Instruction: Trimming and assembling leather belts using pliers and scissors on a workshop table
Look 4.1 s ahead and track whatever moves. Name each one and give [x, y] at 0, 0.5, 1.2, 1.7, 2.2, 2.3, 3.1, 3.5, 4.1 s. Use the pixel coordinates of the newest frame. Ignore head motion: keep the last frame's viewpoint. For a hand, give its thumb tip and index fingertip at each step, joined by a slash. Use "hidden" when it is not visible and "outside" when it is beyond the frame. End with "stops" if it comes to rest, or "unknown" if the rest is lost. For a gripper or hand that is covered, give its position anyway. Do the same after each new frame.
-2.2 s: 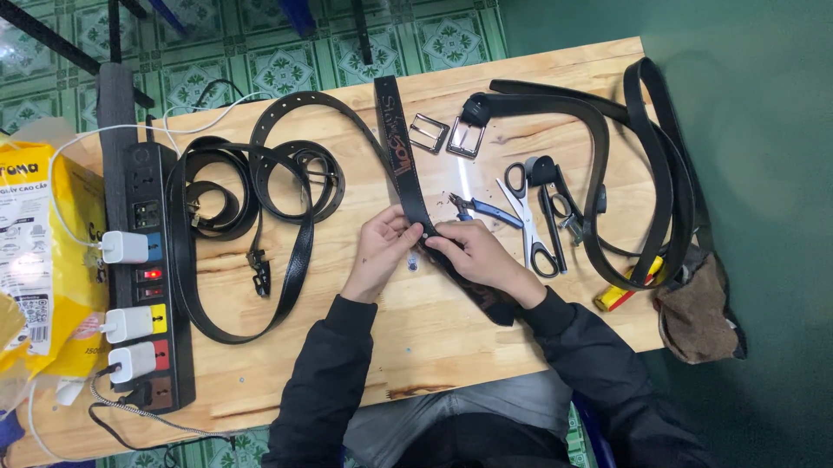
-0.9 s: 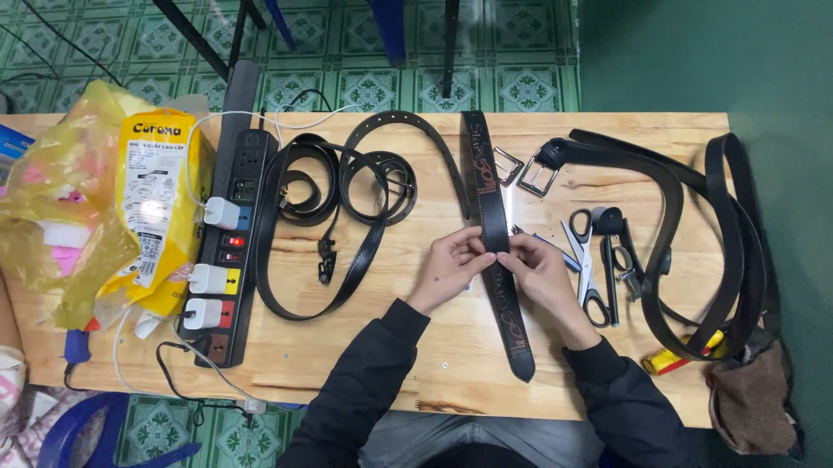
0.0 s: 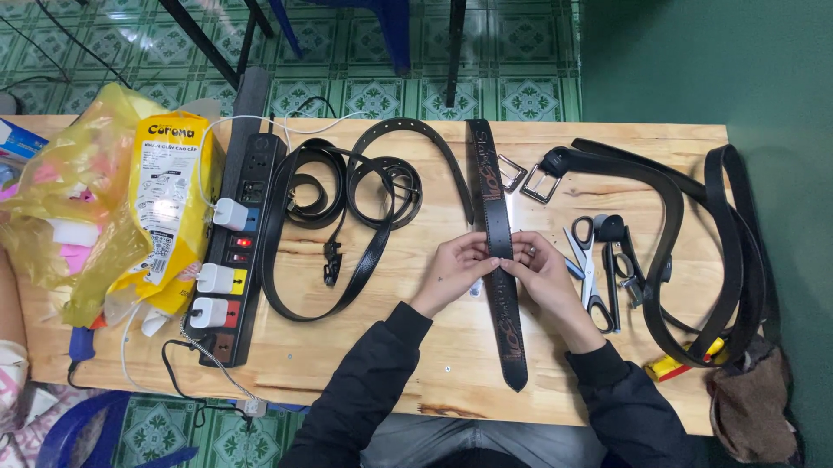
blue-handled cutting pliers: [556, 257] [556, 257] [556, 257] [556, 257] [556, 257] [556, 257] [556, 257] [551, 260] [536, 263]
right hand: [501, 265]/[507, 238] [501, 262]/[507, 237] [502, 264]/[510, 236] [502, 264]/[513, 237] [501, 264]/[509, 236] [504, 262]/[511, 236] [510, 258]/[504, 245] [517, 247]/[530, 233] [532, 277]/[549, 272]

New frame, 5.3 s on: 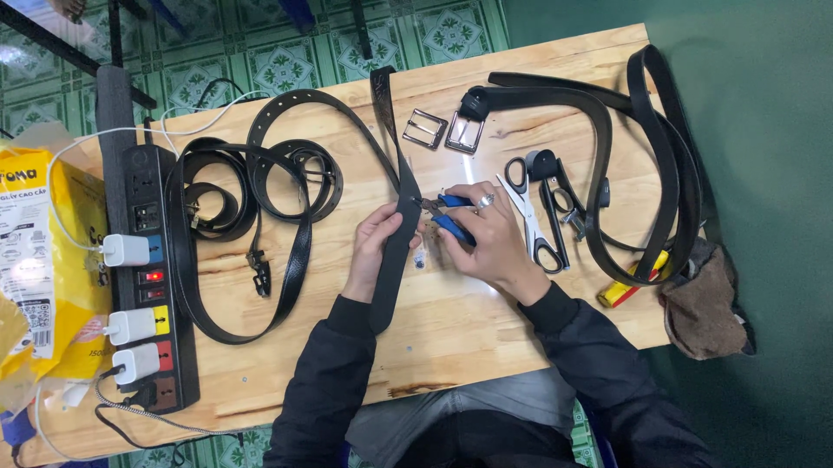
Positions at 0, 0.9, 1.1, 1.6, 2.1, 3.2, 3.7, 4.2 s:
black leather belt with lettering: [410, 200] [407, 200] [406, 197] [406, 200] [403, 200] [420, 224] [423, 226] [423, 231]
blue-handled cutting pliers: [450, 214] [465, 211] [468, 211] [471, 208] [471, 211] [450, 254] [448, 263] [448, 266]
left hand: [401, 215]/[412, 202] [404, 210]/[407, 195] [404, 209]/[407, 195] [404, 210]/[405, 196] [403, 209]/[402, 195] [410, 235]/[420, 235] stops
right hand: [439, 227]/[449, 221] [454, 216]/[464, 195] [465, 202]/[444, 194] [465, 205]/[453, 202] [461, 202]/[447, 203] [443, 242]/[437, 276] stops

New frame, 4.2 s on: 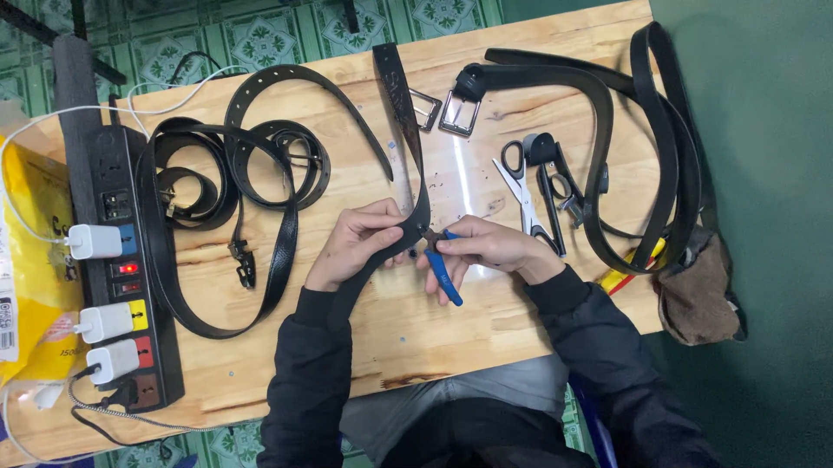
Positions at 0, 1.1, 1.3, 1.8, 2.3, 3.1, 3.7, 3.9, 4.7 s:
black leather belt with lettering: [416, 224] [414, 222] [415, 220] [418, 209] [403, 190] [398, 186] [391, 194] [388, 203] [393, 205]
blue-handled cutting pliers: [442, 259] [440, 260] [441, 257] [436, 250] [431, 255] [463, 208] [449, 232] stops
black and white scissors: [525, 198] [525, 198] [525, 198] [525, 198] [525, 198] [525, 198] [525, 198] [525, 198] [505, 214]
left hand: [404, 231]/[419, 225] [401, 230]/[416, 225] [402, 225]/[417, 220] [403, 215]/[418, 208] [390, 204]/[403, 198] [383, 212]/[397, 197] [377, 211]/[388, 197] [374, 213]/[386, 201] [381, 216]/[390, 194]
right hand: [436, 242]/[430, 277] [427, 248]/[422, 278] [428, 243]/[423, 272] [428, 234]/[416, 263] [421, 252]/[439, 270] [448, 226]/[458, 203] [435, 268]/[453, 212] [430, 263]/[449, 208] [511, 244]/[508, 230]

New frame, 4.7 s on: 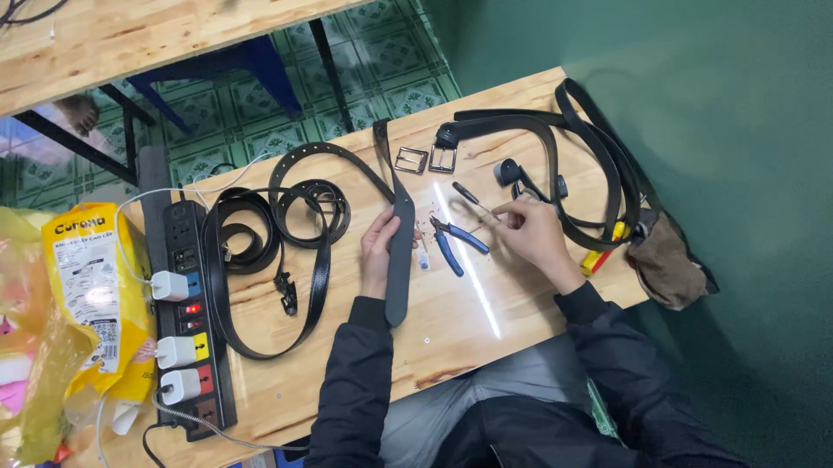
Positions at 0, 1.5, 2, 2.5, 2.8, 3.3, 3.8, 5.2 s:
black leather belt with lettering: [405, 212] [408, 201] [410, 200] [410, 200] [410, 198] [417, 191] stops
black and white scissors: [492, 216] [438, 219] [438, 221] [437, 219] [436, 218] [437, 220] [439, 218] [439, 212]
left hand: [397, 220]/[401, 206] [398, 222]/[410, 206] [399, 221]/[411, 205] [399, 220]/[411, 204] [398, 220]/[412, 205] [411, 213]/[425, 210] [410, 212]/[424, 208] [415, 209]/[427, 198]
right hand: [499, 224]/[494, 214] [446, 210]/[438, 199] [448, 212]/[439, 203] [448, 211]/[438, 202] [445, 213]/[436, 203] [443, 211]/[435, 202] [447, 213]/[440, 202] [448, 206]/[441, 193]

